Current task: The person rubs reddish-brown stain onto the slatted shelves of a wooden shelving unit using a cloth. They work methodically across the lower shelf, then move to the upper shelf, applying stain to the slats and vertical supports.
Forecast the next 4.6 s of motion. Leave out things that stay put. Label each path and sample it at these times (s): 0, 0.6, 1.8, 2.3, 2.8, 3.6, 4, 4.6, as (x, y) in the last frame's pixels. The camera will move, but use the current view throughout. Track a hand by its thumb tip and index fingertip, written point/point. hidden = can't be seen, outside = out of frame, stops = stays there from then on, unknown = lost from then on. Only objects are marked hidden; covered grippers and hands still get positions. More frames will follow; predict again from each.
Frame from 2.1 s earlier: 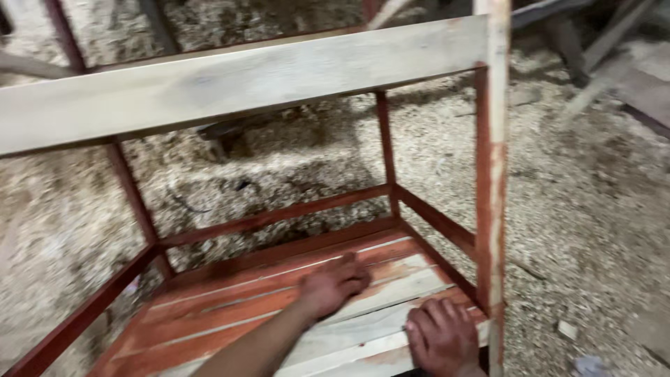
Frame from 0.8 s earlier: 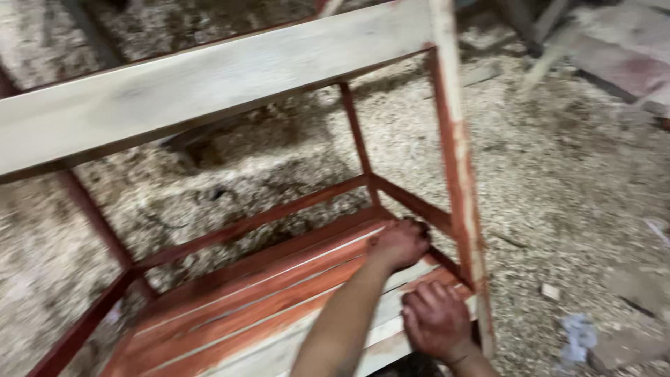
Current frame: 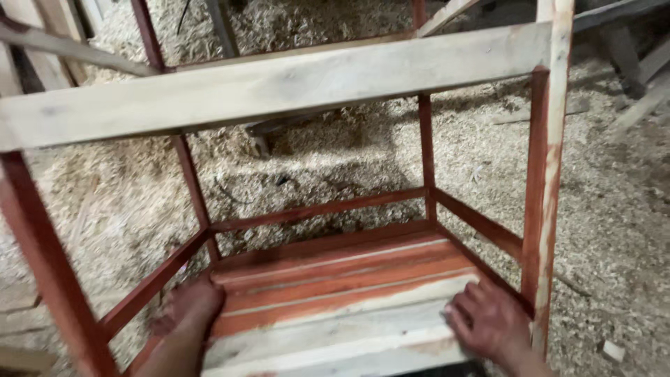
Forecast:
stain-soaked reddish-brown cloth: (180, 304) (422, 249) (420, 238) (356, 240) (210, 265) (407, 238) (364, 234) (230, 257)
left hand: (223, 282)/(219, 275) (454, 251)/(448, 243) (441, 234)/(433, 230) (366, 239)/(364, 240) (233, 257)/(220, 252) (447, 232)/(434, 226) (390, 234)/(383, 228) (264, 247)/(256, 247)
right hand: (449, 309)/(455, 306) (457, 311)/(460, 306) (467, 325)/(465, 316) (483, 316)/(477, 305) (500, 322)/(493, 307) (476, 339)/(472, 326) (485, 324)/(478, 312) (500, 331)/(500, 313)

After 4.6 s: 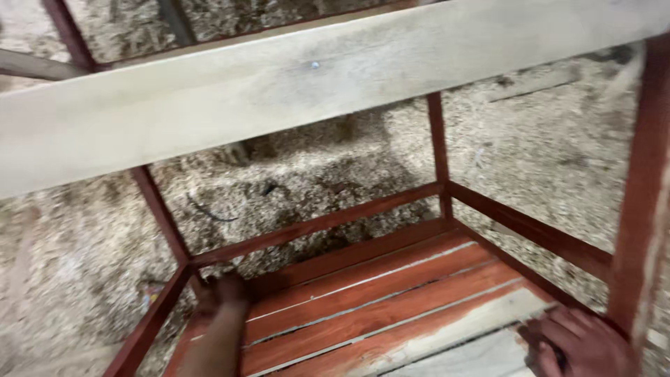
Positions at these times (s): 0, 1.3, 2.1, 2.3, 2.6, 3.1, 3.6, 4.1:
stain-soaked reddish-brown cloth: (218, 289) (205, 273) (412, 198) (437, 193) (394, 210) (201, 279) (349, 212) (435, 193)
left hand: (257, 271)/(247, 272) (201, 255)/(206, 258) (427, 189)/(414, 182) (446, 184)/(437, 174) (416, 204)/(408, 193) (220, 255)/(183, 258) (368, 193)/(350, 188) (461, 172)/(458, 169)
right hand: (543, 340)/(539, 318) (517, 310)/(510, 299) (524, 337)/(514, 317) (526, 356)/(519, 334) (527, 348)/(521, 328) (533, 340)/(521, 319) (518, 343)/(517, 330) (519, 343)/(519, 337)

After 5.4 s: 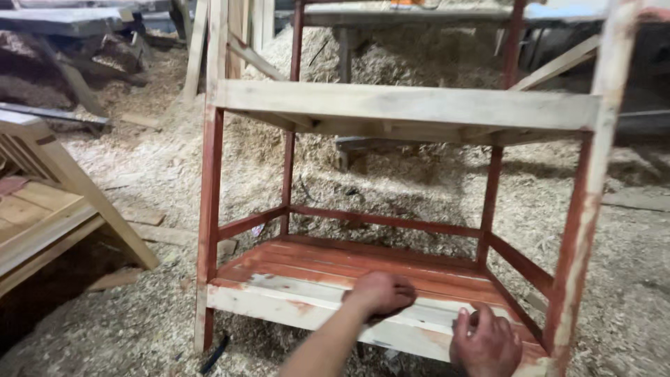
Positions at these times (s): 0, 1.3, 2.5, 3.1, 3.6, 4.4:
stain-soaked reddish-brown cloth: (392, 298) (283, 266) (401, 294) (321, 280) (449, 308) (344, 283)
left hand: (410, 301)/(411, 293) (292, 278)/(291, 270) (410, 307)/(414, 300) (323, 297)/(321, 286) (455, 325)/(468, 316) (351, 296)/(360, 286)
right hand: (461, 312)/(474, 306) (490, 335)/(507, 321) (496, 335)/(508, 320) (491, 331)/(508, 318) (493, 340)/(517, 329) (504, 344)/(525, 331)

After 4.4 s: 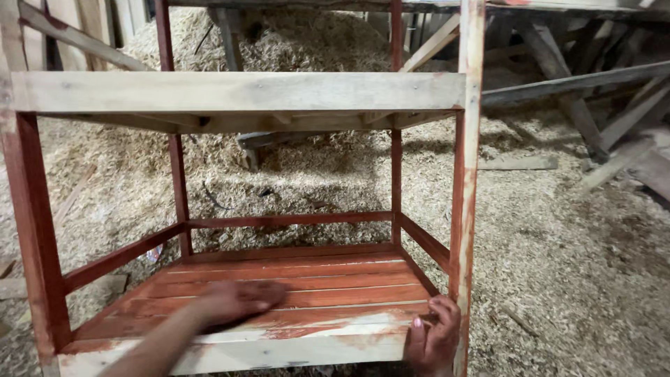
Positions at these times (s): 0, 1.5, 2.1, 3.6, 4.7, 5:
stain-soaked reddish-brown cloth: (260, 296) (148, 295) (252, 303) (355, 293) (393, 281) (354, 283)
left hand: (269, 309)/(279, 294) (176, 283)/(155, 288) (276, 298)/(273, 294) (381, 293)/(380, 287) (437, 285)/(449, 275) (370, 285)/(378, 280)
right hand: (419, 319)/(434, 302) (359, 299)/(372, 277) (335, 301)/(348, 279) (370, 298)/(381, 284) (435, 314)/(447, 308) (436, 314)/(449, 303)

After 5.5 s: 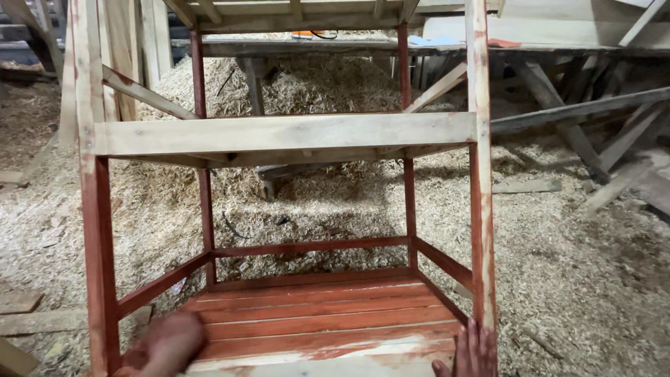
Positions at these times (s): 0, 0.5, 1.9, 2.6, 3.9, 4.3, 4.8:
stain-soaked reddish-brown cloth: (167, 340) (440, 319) (352, 328) (371, 328) (442, 329) (287, 335) (433, 332)
left hand: (193, 319)/(188, 325) (455, 329)/(450, 323) (365, 339)/(370, 332) (396, 342)/(392, 332) (452, 346)/(465, 334) (295, 352)/(308, 342) (461, 350)/(459, 333)
right hand: (431, 353)/(462, 323) (419, 364)/(464, 330) (397, 363)/(434, 315) (413, 364)/(452, 305) outside/(492, 300) (428, 372)/(491, 299) (438, 364)/(488, 296)

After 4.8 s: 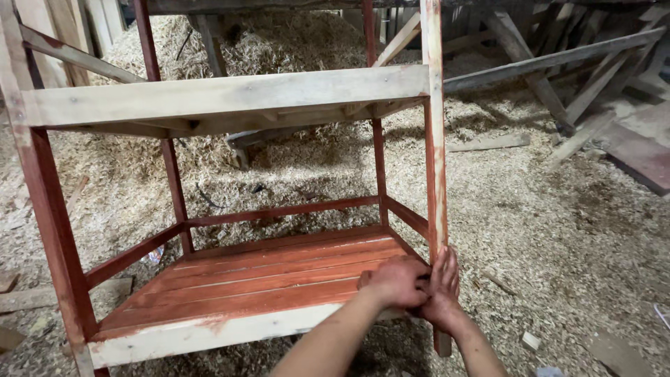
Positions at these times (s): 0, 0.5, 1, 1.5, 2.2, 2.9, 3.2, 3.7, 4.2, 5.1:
stain-soaked reddish-brown cloth: (398, 281) (380, 292) (390, 285) (363, 287) (155, 309) (258, 304) (142, 319) (234, 310) (112, 342) (132, 312)
left hand: (422, 294)/(422, 279) (385, 316)/(387, 291) (424, 306)/(425, 276) (372, 299)/(373, 284) (168, 312)/(166, 299) (301, 301)/(301, 293) (170, 311)/(168, 304) (278, 294)/(275, 293) (152, 307)/(144, 306) (157, 292)/(154, 295)
right hand: (405, 308)/(448, 245) (403, 309)/(447, 241) (404, 299)/(444, 240) (406, 302)/(450, 237) (322, 286)/(344, 245) (310, 274)/(321, 247) (308, 275)/(320, 251) (312, 272)/(321, 250) (312, 275)/(321, 254) (319, 276)/(326, 258)

